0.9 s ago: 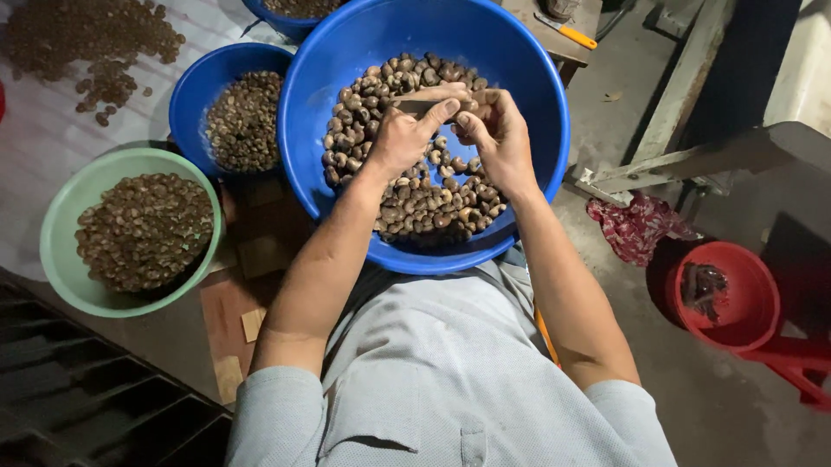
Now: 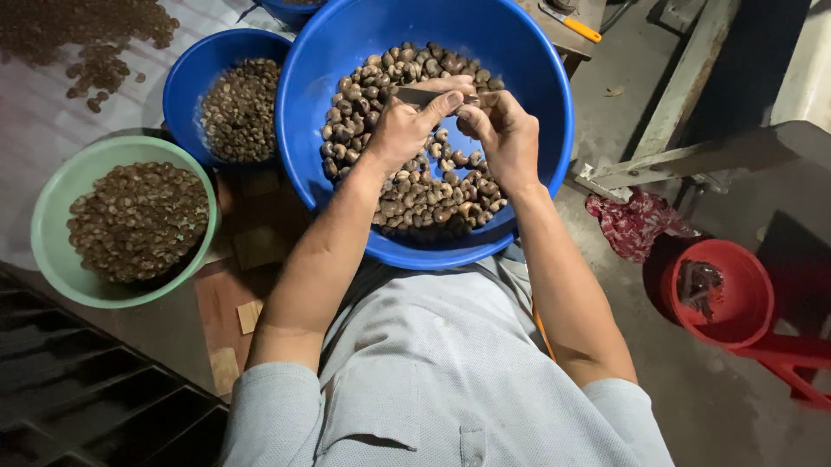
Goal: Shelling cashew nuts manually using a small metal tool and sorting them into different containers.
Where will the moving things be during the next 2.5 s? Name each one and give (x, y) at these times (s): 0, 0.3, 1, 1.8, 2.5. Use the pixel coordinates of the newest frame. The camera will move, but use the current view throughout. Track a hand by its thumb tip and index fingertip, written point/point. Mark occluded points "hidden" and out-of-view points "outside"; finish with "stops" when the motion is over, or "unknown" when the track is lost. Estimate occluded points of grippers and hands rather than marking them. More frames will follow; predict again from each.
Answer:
right hand: (463, 109)/(474, 111) (470, 103)/(470, 106) (469, 104)/(469, 95) (473, 104)/(459, 97) (469, 107)/(464, 78)

